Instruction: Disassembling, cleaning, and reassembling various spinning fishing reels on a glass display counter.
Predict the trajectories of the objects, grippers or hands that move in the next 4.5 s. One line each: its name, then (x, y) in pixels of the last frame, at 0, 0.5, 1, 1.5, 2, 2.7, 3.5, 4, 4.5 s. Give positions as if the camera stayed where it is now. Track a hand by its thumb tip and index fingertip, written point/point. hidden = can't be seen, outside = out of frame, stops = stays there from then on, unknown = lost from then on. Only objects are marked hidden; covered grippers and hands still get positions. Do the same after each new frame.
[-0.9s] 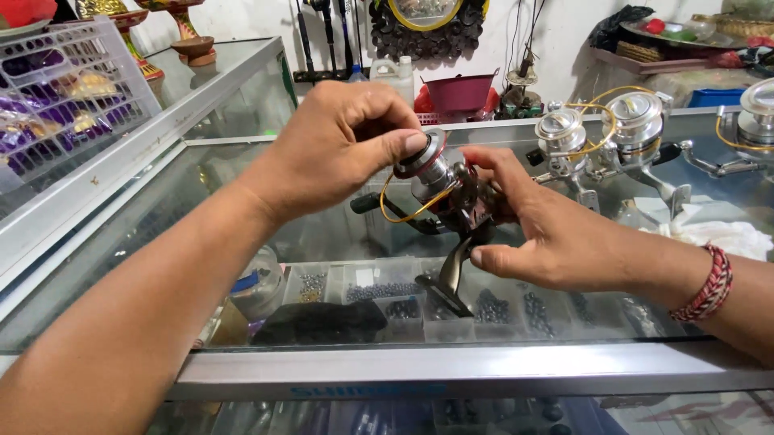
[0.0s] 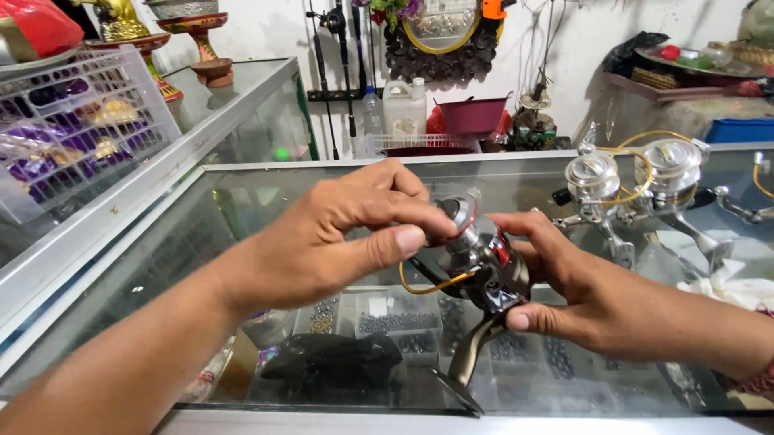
dark spinning reel with gold bail: (493, 275) (492, 277) (489, 277) (488, 275) (488, 278) (486, 277) (472, 266) (472, 260) (476, 256)
red and silver reel spool: (467, 239) (463, 237) (461, 236) (461, 234) (459, 234) (459, 234) (445, 235) (453, 236) (453, 233)
black drag knob: (447, 216) (438, 215) (433, 218) (432, 213) (432, 217) (433, 217) (423, 220) (437, 220) (436, 222)
left hand: (416, 240)/(454, 234) (412, 220)/(450, 212) (402, 221)/(446, 216) (390, 226)/(423, 250) (390, 219)/(426, 217) (413, 222)/(430, 210) (420, 206)/(426, 208) (432, 217)/(435, 214) (424, 211)/(427, 219)
right hand: (507, 316)/(475, 226) (507, 316)/(476, 228) (507, 316)/(474, 225) (508, 317)/(477, 224) (506, 319)/(477, 227) (506, 318)/(477, 223) (500, 304)/(472, 210) (499, 374)/(486, 334) (495, 373)/(492, 355)

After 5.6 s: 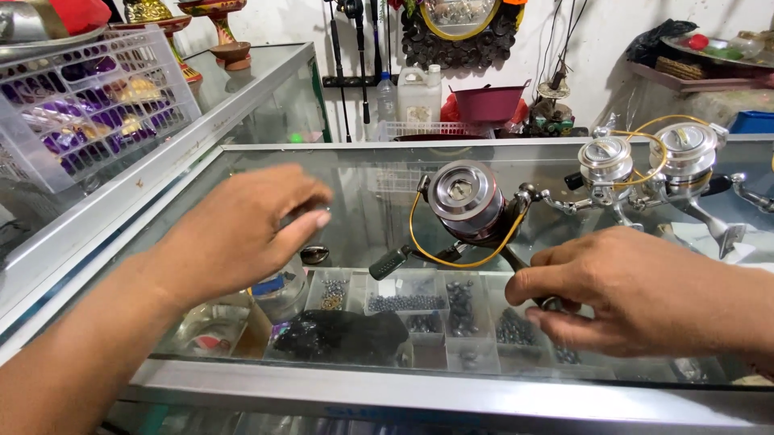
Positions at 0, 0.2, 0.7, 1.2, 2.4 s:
dark spinning reel with gold bail: (481, 225) (484, 225) (497, 221) (481, 191) (487, 202)
red and silver reel spool: (464, 198) (468, 197) (493, 198) (457, 248) (424, 291)
left hand: (326, 220)/(330, 209) (417, 227)/(434, 160) (491, 214)/(519, 165) (432, 257)/(452, 229) (430, 264)/(455, 245)
right hand: (530, 321)/(514, 311) (547, 308)/(525, 304) (564, 308)/(566, 313) (522, 283)/(500, 261) (547, 265)/(528, 203)

